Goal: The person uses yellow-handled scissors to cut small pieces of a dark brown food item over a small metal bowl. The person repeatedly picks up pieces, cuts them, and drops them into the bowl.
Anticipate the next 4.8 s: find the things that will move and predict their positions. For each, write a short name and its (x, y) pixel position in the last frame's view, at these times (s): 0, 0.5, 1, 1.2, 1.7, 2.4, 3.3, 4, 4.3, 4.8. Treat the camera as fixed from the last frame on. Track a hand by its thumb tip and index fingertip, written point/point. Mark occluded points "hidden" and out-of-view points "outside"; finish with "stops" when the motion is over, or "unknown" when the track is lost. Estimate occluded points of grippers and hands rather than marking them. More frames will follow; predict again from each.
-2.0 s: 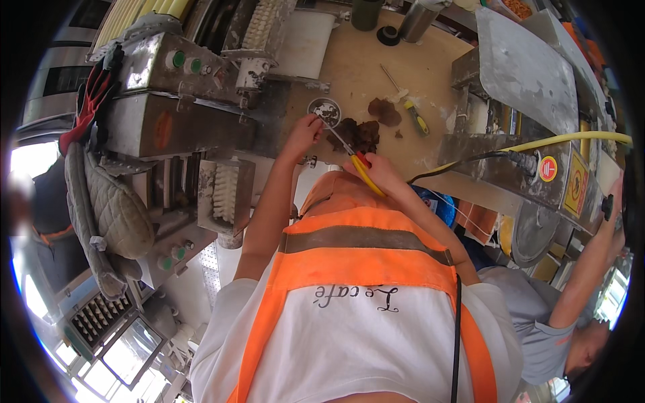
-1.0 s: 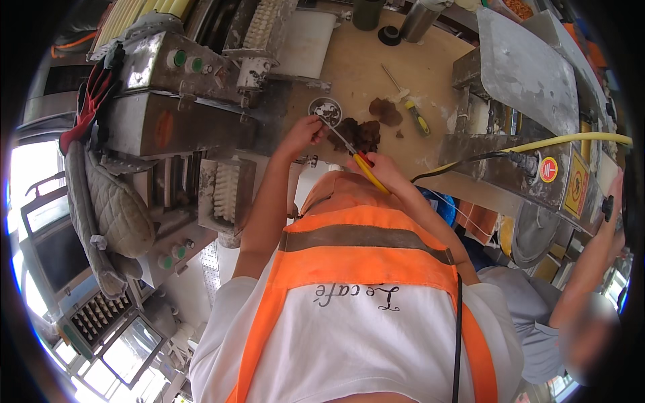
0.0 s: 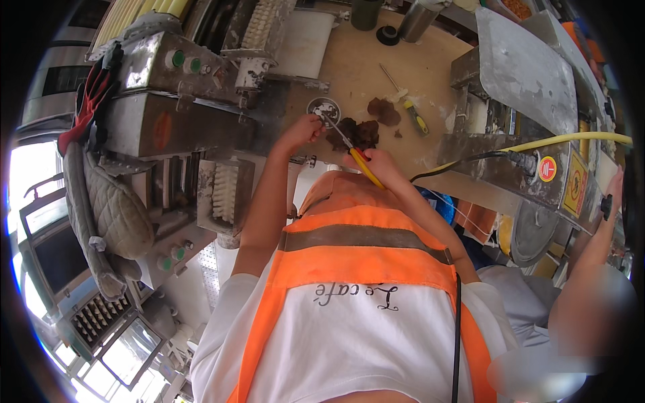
yellow and red handled scissors: (353, 151) (380, 135) (394, 133) (378, 135) hidden hidden (387, 133) stops
small dark brown food piece: (322, 119) (314, 127) (335, 155) (330, 166) (317, 204) (318, 200) (320, 145) (334, 146) (334, 144) (332, 136)
left hand: (320, 124)/(322, 131) (313, 128)/(319, 134) (335, 155)/(341, 161) (330, 168)/(336, 172) (317, 205)/(323, 209) (317, 201)/(324, 203) (319, 148)/(326, 152) (334, 150)/(343, 151) (335, 148)/(345, 143) (329, 142)/(336, 147)
right hand: (348, 162)/(362, 166) (372, 150)/(386, 144) (396, 152)/(399, 135) (364, 131)/(362, 116) (289, 97)/(286, 90) (293, 87)/(291, 82) (329, 141)/(326, 133) (341, 149)/(337, 143) (340, 147)/(338, 142) (341, 138)/(343, 134)

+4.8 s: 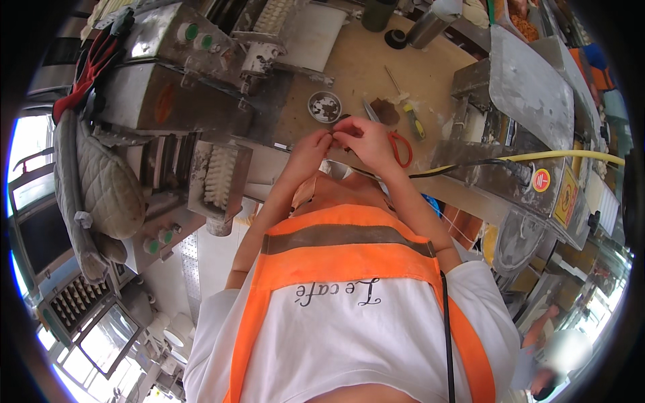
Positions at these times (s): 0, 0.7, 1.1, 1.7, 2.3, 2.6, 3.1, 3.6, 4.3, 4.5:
yellow and red handled scissors: (385, 134) (379, 137) (353, 158) (348, 152) stops
small dark brown food piece: (332, 131) (312, 116) (314, 106) (320, 112) stops
left hand: (328, 136)/(334, 142) (309, 118)/(315, 126) (311, 107)/(319, 115) (321, 115)/(326, 123) (317, 111)/(317, 119) stops
right hand: (341, 134)/(343, 129) (382, 160)/(392, 146) (344, 173)/(359, 165) (345, 159)/(351, 163) (337, 152)/(343, 162) (337, 159)/(352, 161) (336, 156)/(355, 161) stops

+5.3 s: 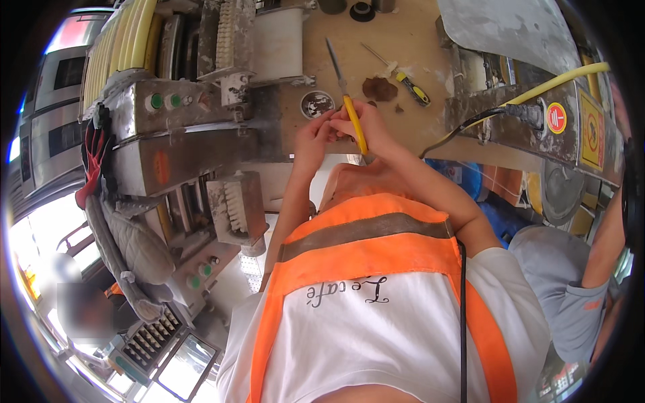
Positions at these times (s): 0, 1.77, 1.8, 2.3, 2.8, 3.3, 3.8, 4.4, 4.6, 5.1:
yellow and red handled scissors: (347, 99) (358, 145) (357, 146) (354, 144) stops
small dark brown food piece: (331, 117) (307, 117) (306, 117) (311, 116) (312, 114) (312, 114) (315, 114) (314, 116) (315, 113) (310, 110)
left hand: (328, 122)/(333, 112) (302, 115)/(309, 117) (304, 116)/(311, 117) (310, 117)/(317, 118) (308, 113)/(313, 122) (311, 114)/(316, 121) (311, 113)/(320, 122) (310, 113)/(318, 121) (311, 113)/(316, 121) (307, 111)/(312, 119)
right hand: (333, 123)/(340, 117) (350, 163)/(368, 151) (349, 164)/(367, 151) (347, 157)/(367, 156) (352, 153)/(362, 155) (347, 160)/(367, 156) (350, 155)/(367, 154) stops

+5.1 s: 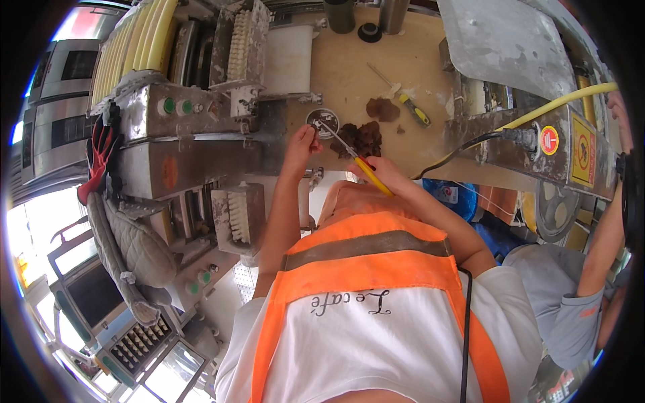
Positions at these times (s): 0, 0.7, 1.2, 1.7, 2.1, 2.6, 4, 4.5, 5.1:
left hand: (312, 128)/(316, 136) (317, 129)/(323, 137) (317, 128)/(322, 137) (312, 126)/(319, 132) (308, 124)/(317, 129) (307, 121)/(312, 126) (319, 125)/(316, 121) (315, 125)/(320, 130) (319, 131)/(323, 138)
right hand: (350, 171)/(364, 175) (349, 175)/(364, 175) (349, 173)/(366, 176) (349, 167)/(367, 173) (349, 163)/(366, 162) (338, 172)/(358, 170) (340, 169)/(357, 175) (346, 169)/(361, 173) (348, 175)/(369, 171)

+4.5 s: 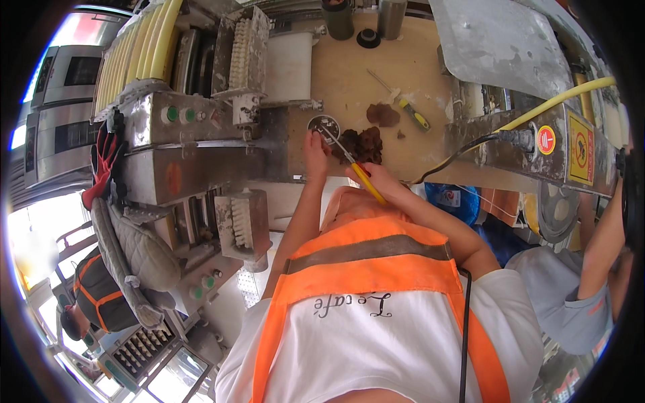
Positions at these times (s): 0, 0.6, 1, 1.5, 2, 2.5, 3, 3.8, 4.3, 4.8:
left hand: (317, 131)/(322, 136) (320, 137)/(324, 145) (317, 134)/(325, 139) (320, 133)/(322, 134) (318, 134)/(319, 138) (321, 132)/(322, 136) (317, 131)/(324, 137) (319, 139)/(321, 149) stops

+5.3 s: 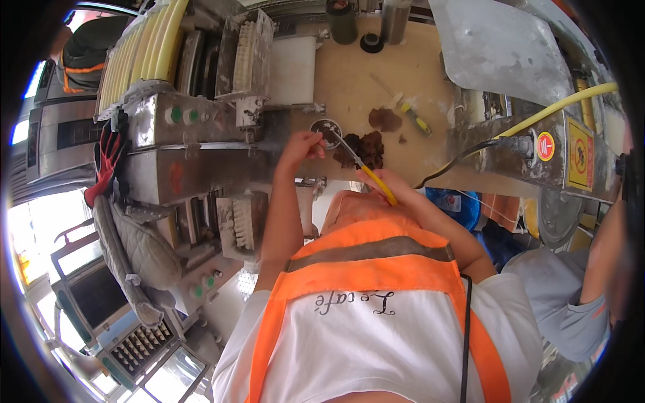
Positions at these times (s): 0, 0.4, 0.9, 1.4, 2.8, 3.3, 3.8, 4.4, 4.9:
yellow and red handled scissors: (363, 166) (367, 169) (382, 167) (378, 163) (409, 162) (401, 153) (398, 137) (396, 136) (390, 134)
flat brown food slice: (384, 120) (384, 120) (384, 120) (384, 120) (388, 119) (357, 117) (370, 127) (389, 136) (384, 133)
left hand: (321, 133)/(324, 143) (312, 131)/(314, 132) (343, 126)/(345, 126) (340, 128)/(344, 126) (390, 123)/(389, 115) (349, 107)/(348, 106) (353, 113)/(361, 112) (381, 139)/(380, 123) (374, 129)/(373, 124)
right hand: (359, 171)/(374, 185) (364, 177)/(365, 178) (377, 179)/(385, 181) (378, 175)/(376, 175) (398, 186)/(409, 178) (394, 175)/(406, 163) (385, 156)/(402, 136) (388, 144)/(391, 141) (381, 137)/(387, 136)

